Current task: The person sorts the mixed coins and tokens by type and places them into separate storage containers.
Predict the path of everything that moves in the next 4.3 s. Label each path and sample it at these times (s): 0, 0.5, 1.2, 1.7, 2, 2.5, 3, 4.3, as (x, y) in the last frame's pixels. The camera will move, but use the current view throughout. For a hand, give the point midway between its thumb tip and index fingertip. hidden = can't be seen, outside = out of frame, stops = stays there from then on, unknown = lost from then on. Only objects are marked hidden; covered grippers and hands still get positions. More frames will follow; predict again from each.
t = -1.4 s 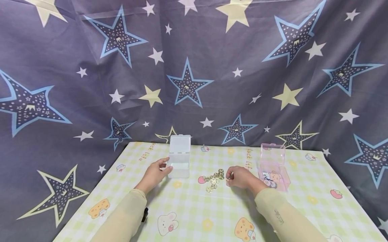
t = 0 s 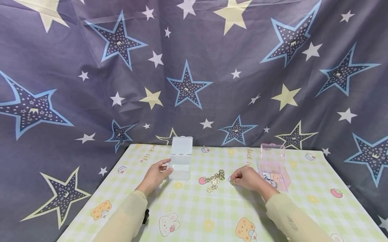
small gold coin: (230, 179) (231, 183) (204, 163) (192, 162) (190, 165) (189, 167) (188, 168) hidden
right hand: (228, 180) (227, 182) (200, 160) (188, 160) (186, 163) (186, 164) (184, 165) (217, 167)

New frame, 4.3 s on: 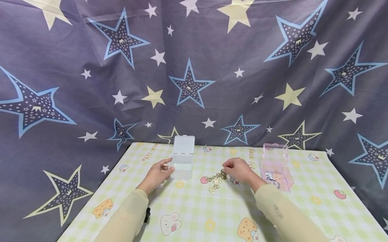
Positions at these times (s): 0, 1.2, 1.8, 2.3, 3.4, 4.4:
small gold coin: (222, 171) (222, 172) (222, 175) (223, 175) (223, 176) (195, 164)
right hand: (218, 167) (217, 171) (218, 174) (219, 175) (218, 177) (191, 161)

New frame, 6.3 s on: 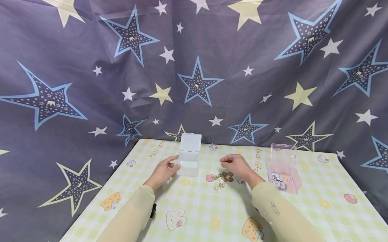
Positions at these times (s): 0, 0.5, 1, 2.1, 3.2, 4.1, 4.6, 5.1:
small gold coin: (230, 174) (231, 172) (231, 174) (216, 162) (196, 165) hidden hidden hidden
right hand: (216, 162) (224, 173) (226, 175) (211, 159) (191, 162) (231, 165) (225, 179) (226, 182)

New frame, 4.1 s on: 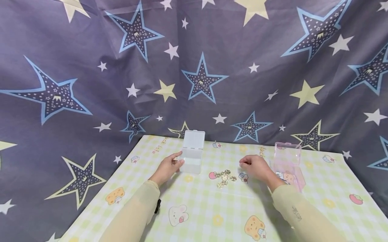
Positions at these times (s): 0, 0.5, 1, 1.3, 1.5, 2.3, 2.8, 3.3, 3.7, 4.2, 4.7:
small gold coin: (233, 178) (233, 178) (233, 178) (233, 178) (233, 178) (228, 159) (208, 158) (199, 162) hidden hidden hidden
right hand: (234, 163) (228, 177) (229, 179) (228, 179) (229, 179) (224, 156) (203, 156) (194, 159) (198, 158) (226, 160) (225, 164)

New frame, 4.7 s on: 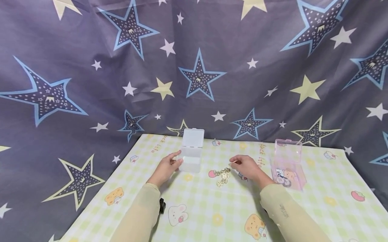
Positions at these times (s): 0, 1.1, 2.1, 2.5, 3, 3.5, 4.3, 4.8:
small gold coin: (228, 170) (231, 170) (225, 161) (204, 157) (198, 161) hidden hidden hidden
right hand: (225, 162) (224, 172) (221, 159) (200, 154) (194, 159) (194, 162) (230, 173) (217, 176)

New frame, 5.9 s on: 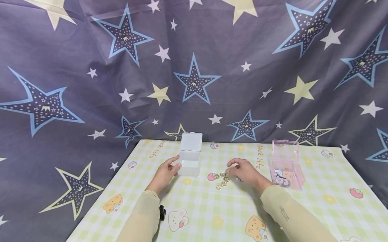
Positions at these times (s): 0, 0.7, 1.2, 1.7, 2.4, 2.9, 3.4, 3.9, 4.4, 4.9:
small gold coin: (227, 171) (214, 160) (205, 159) (197, 163) (196, 164) hidden hidden hidden hidden hidden
right hand: (222, 169) (209, 158) (201, 157) (193, 161) (192, 161) (192, 161) (192, 162) (193, 163) (208, 170) (221, 174)

